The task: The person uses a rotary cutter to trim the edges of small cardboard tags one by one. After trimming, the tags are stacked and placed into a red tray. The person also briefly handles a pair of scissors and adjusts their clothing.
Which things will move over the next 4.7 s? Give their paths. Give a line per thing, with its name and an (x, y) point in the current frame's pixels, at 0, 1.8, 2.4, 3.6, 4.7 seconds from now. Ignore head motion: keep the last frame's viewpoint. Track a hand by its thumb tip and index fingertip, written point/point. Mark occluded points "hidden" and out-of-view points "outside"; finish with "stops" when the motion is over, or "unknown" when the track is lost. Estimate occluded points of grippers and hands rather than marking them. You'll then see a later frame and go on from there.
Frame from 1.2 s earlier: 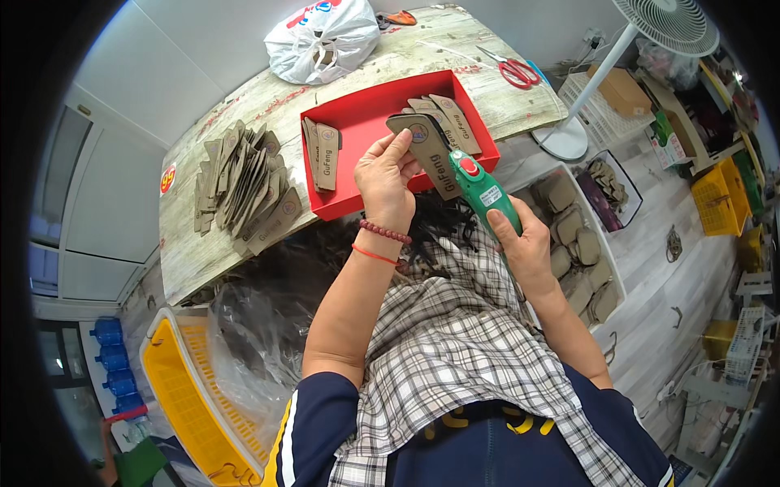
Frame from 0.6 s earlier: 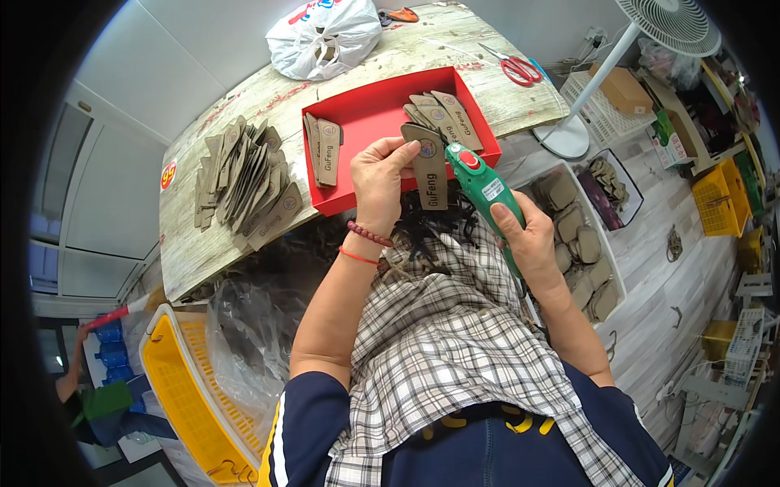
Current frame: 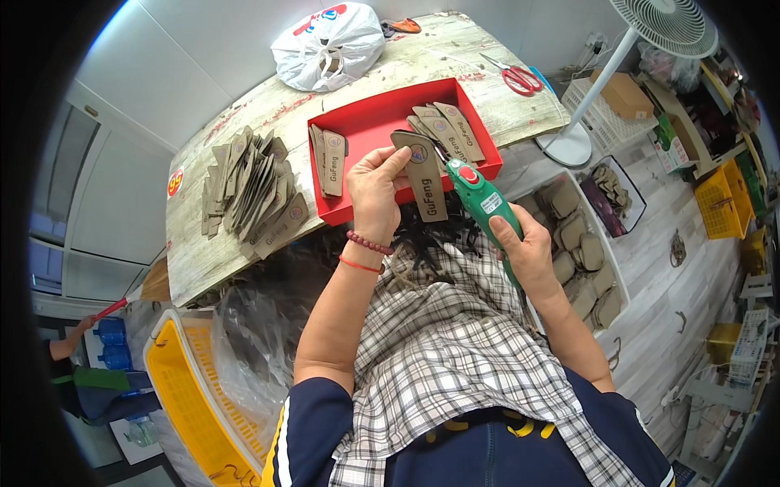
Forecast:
green electric cutter: (485, 202) (483, 205) (481, 209) (549, 221) (509, 230)
brown GuFeng tag: (424, 174) (424, 194) (412, 196) (440, 51) (440, 51)
brown GuFeng tag: (333, 163) (333, 163) (333, 163) hidden (366, 170)
left hand: (406, 150)/(407, 148) (413, 164)/(415, 164) (416, 169)/(417, 169) (410, 35)/(411, 39) (359, 155)/(347, 149)
right hand: (493, 219)/(490, 212) (492, 221)/(490, 218) (492, 222)/(488, 219) (559, 235)/(549, 234) (518, 242)/(512, 239)

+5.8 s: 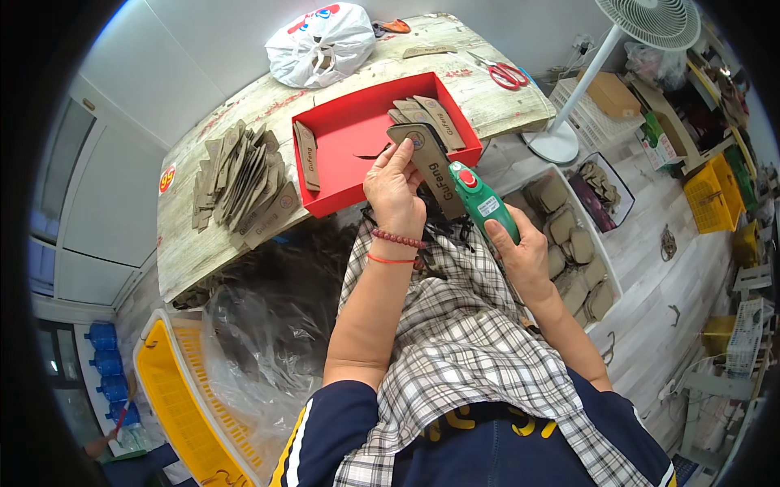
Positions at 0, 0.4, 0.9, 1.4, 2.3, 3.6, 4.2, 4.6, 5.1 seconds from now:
green electric cutter: (484, 205) (487, 200) (490, 198) (493, 196) (496, 213) (496, 212) (489, 202) (467, 177) (482, 188)
brown GuFeng tag: (433, 167) (447, 178) (429, 173) (434, 179) (266, 147) hidden hidden hidden hidden
brown GuFeng tag: (308, 156) (308, 156) (308, 156) (308, 156) (308, 156) (369, 152) (393, 127) (396, 90) (439, 131)
left hand: (405, 142)/(407, 138) (424, 156)/(424, 152) (420, 153)/(422, 148) (432, 162)/(435, 158) (315, 146)/(293, 119) (361, 167)/(352, 148) (377, 141)/(365, 136) (364, 103)/(362, 102) (411, 130)/(409, 129)

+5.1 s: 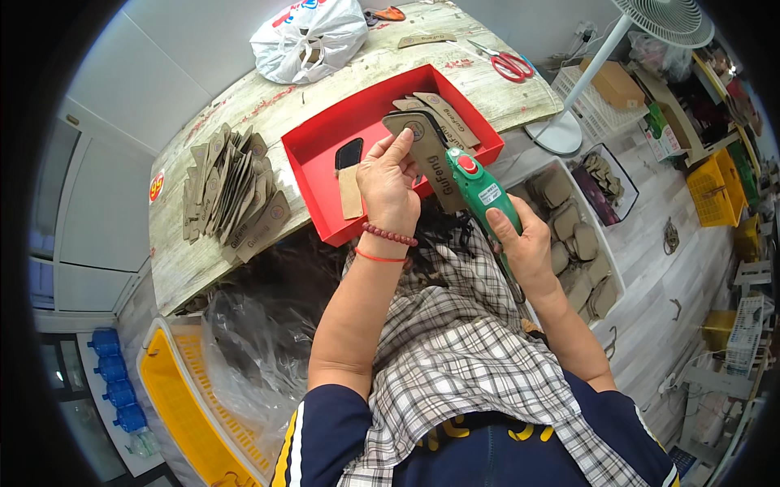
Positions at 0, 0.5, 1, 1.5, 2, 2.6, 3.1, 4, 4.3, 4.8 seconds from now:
green electric cutter: (483, 194) (489, 189) (495, 192) (495, 183) (505, 209) (484, 208) (483, 204) (492, 201) (494, 198) (515, 182)
brown GuFeng tag: (431, 157) (436, 178) (437, 162) (413, 170) hidden hidden hidden hidden hidden hidden
brown GuFeng tag: (350, 178) (350, 178) (350, 178) (350, 178) (350, 178) (336, 141) (427, 153) (429, 172) (436, 171) (370, 160)
left hand: (405, 131)/(403, 129) (419, 145)/(419, 142) (422, 140)/(423, 134) (408, 143)/(411, 143) (316, 147)/(298, 145) (333, 132)/(338, 129) (390, 132)/(394, 127) (412, 149)/(419, 145) (424, 154)/(427, 150) (363, 142)/(369, 139)
right hand: (490, 211)/(490, 201) (498, 209)/(492, 202) (504, 211)/(497, 204) (512, 201)/(504, 194) (516, 224)/(507, 216) (495, 224)/(490, 214) (491, 222)/(491, 209) (502, 220)/(498, 209) (505, 218)/(499, 209) (529, 198)/(518, 196)

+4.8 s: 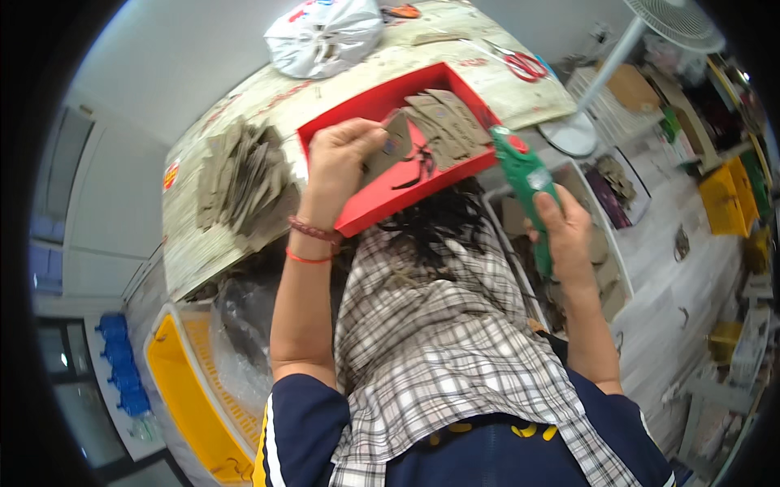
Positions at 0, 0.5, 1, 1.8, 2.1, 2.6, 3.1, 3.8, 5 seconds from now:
green electric cutter: (528, 179) (543, 205) (554, 220) (507, 186) (491, 191) (502, 192) (501, 197) (504, 184) (507, 189)
brown GuFeng tag: (462, 116) (462, 116) (439, 123) (407, 102) (418, 130) (445, 166) (412, 150) (405, 167) hidden
left hand: (379, 134)/(385, 131) (330, 108)/(324, 93) (411, 142)/(417, 115) (383, 89)/(384, 86) (393, 105)/(395, 102) (426, 133)/(429, 130) (416, 121)/(423, 118) (411, 140)/(416, 141) (385, 91)/(390, 86)
right hand: (540, 195)/(530, 193) (552, 221)/(542, 218) (562, 236)/(552, 232) (514, 207)/(515, 195) (500, 213)/(502, 198) (510, 215)/(508, 200) (512, 221)/(509, 205) (518, 209)/(512, 197) (515, 209)/(515, 198)

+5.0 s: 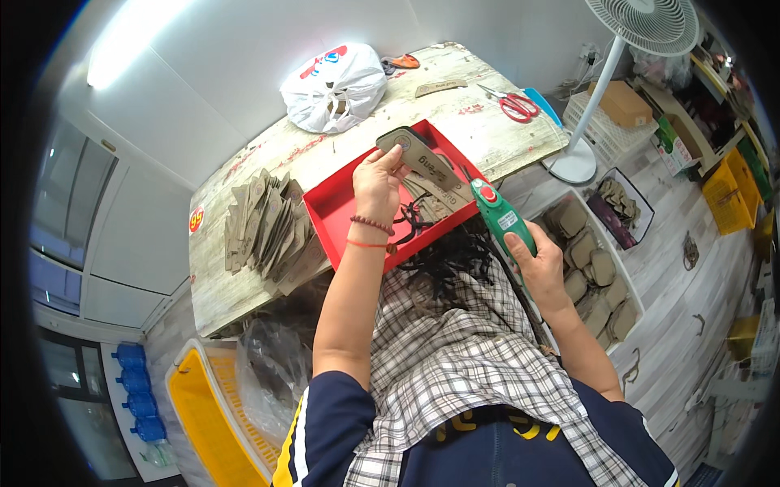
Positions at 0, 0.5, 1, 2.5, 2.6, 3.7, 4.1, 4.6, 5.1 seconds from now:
green electric cutter: (502, 220) (495, 223) (498, 221) (520, 235) (519, 235) (490, 224) (494, 225) stops
brown GuFeng tag: (422, 158) (442, 195) (447, 217) (251, 214) (251, 214) (254, 221) stops
brown GuFeng tag: hidden hidden hidden (439, 181) (439, 181) (432, 187) (451, 199) (436, 204) (438, 206)
left hand: (395, 147)/(399, 142) (421, 169)/(425, 167) (435, 184)/(440, 183) (269, 182)/(265, 178) (279, 178)/(273, 172) (402, 162)/(404, 159) (425, 176)/(425, 174) (428, 180)/(430, 178) (440, 183)/(443, 180)
right hand: (509, 237)/(510, 227) (500, 241)/(503, 230) (505, 238)/(504, 230) (527, 245)/(521, 243) (528, 246)/(522, 242) (495, 240)/(500, 227) (501, 241)/(501, 232) (503, 239)/(503, 231) (508, 241)/(507, 234)

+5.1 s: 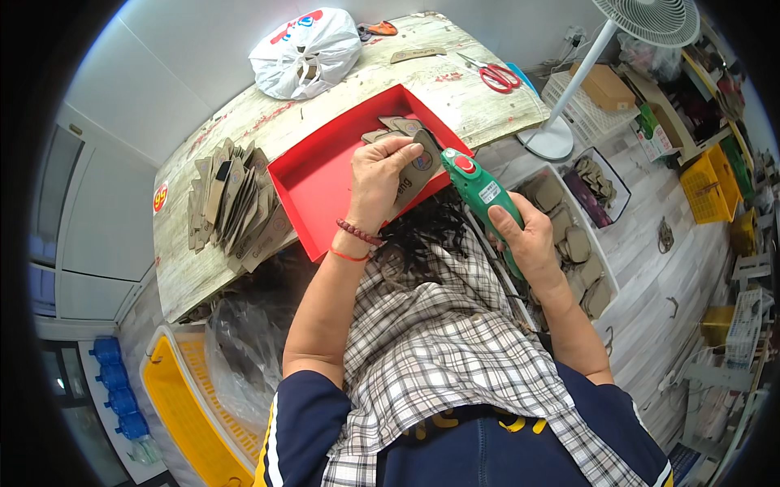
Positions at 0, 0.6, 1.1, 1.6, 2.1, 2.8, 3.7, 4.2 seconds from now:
green electric cutter: (481, 191) (475, 191) (444, 205) (452, 199) (503, 202) (491, 189) (473, 191) (476, 198)
brown GuFeng tag: (413, 170) (389, 168) (347, 165) (382, 189) hidden hidden hidden hidden
brown GuFeng tag: hidden hidden hidden hidden (418, 145) (383, 124) (426, 175) (400, 176)
left hand: (416, 145)/(420, 142) (399, 152)/(400, 153) (348, 148)/(353, 148) (391, 173)/(392, 172) (281, 145)/(267, 131) (375, 121)/(374, 115) (403, 149)/(406, 146) (401, 143)/(405, 139)
right hand: (491, 210)/(489, 203) (486, 207)/(483, 201) (456, 221)/(453, 212) (464, 217)/(462, 208) (514, 215)/(506, 216) (498, 206)/(497, 197) (482, 210)/(479, 199) (484, 216)/(483, 208)

